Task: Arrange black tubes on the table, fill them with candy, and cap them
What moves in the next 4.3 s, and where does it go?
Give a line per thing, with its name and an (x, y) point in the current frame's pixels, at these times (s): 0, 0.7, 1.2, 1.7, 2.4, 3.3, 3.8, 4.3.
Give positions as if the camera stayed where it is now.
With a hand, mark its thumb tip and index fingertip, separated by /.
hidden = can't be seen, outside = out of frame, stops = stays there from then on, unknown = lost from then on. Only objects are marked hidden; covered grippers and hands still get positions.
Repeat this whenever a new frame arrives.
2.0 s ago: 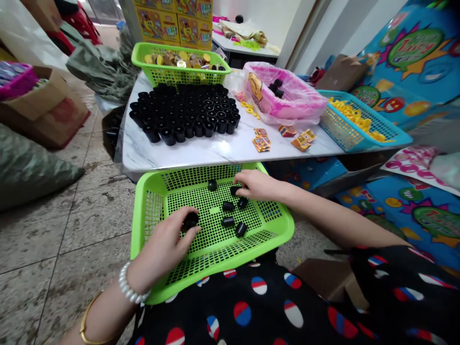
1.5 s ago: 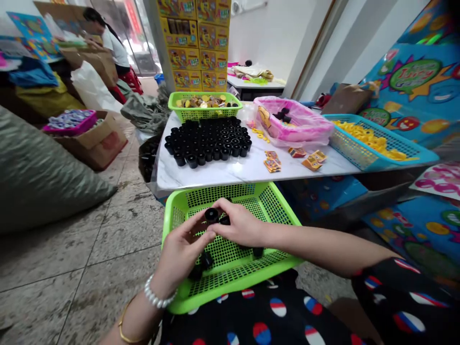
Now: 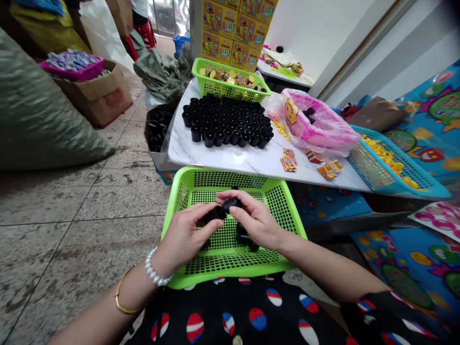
handful of black tubes: (217, 213) (213, 218) (214, 217) (216, 215) (211, 209) (205, 212) (215, 225) hidden
black plastic tube: (235, 190) (235, 190) (235, 190) (235, 190) (235, 190) (233, 189) (271, 191) (326, 194)
left hand: (221, 220)/(224, 205) (222, 224)/(223, 212) (203, 199)/(203, 213) (237, 221)/(229, 201) (226, 216)/(219, 203) (205, 195)/(209, 189) (233, 239)/(223, 193) (178, 219)/(180, 212)
right hand: (231, 209)/(221, 196) (220, 235)/(208, 201) (207, 250)/(201, 238) (228, 200)/(226, 199) (272, 207)/(262, 204) (238, 207)/(231, 187) (220, 255)/(215, 228) (334, 193)/(323, 184)

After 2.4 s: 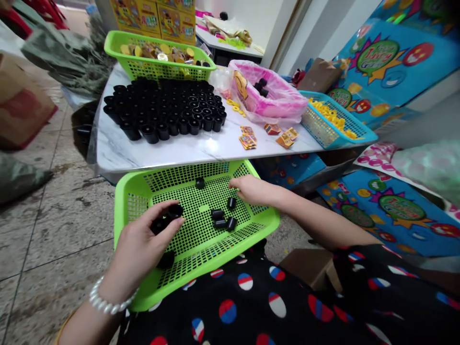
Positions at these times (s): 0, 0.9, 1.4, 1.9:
handful of black tubes: (167, 218) (154, 225) (166, 236) hidden
black plastic tube: (200, 182) (197, 185) (234, 177) (281, 167)
left hand: (184, 220)/(178, 206) (143, 207)/(158, 196) (183, 248)/(171, 197) (121, 244)/(130, 232)
right hand: (239, 192)/(230, 191) (204, 203)/(193, 184) (181, 265)/(172, 237) (283, 166)/(275, 158)

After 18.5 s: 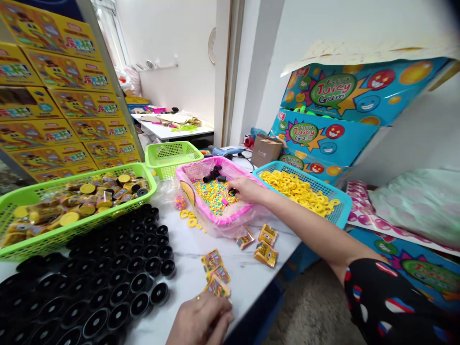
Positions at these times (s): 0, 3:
left hand: (225, 315)/(231, 315) (215, 210)/(211, 200)

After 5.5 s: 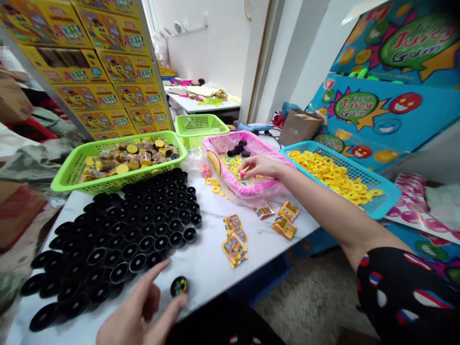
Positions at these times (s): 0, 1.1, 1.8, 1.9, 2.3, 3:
black plastic tube: (190, 235) (189, 232) (218, 194) (217, 196) (217, 202) (208, 232)
pinch of colorful candy: hidden (246, 171) (222, 189) (221, 193) (218, 200) (210, 230)
right hand: (245, 179)/(242, 174) (247, 179)/(246, 171) (227, 188)/(221, 189) (226, 189)/(220, 193) (224, 192)/(218, 195) (242, 180)/(240, 175)

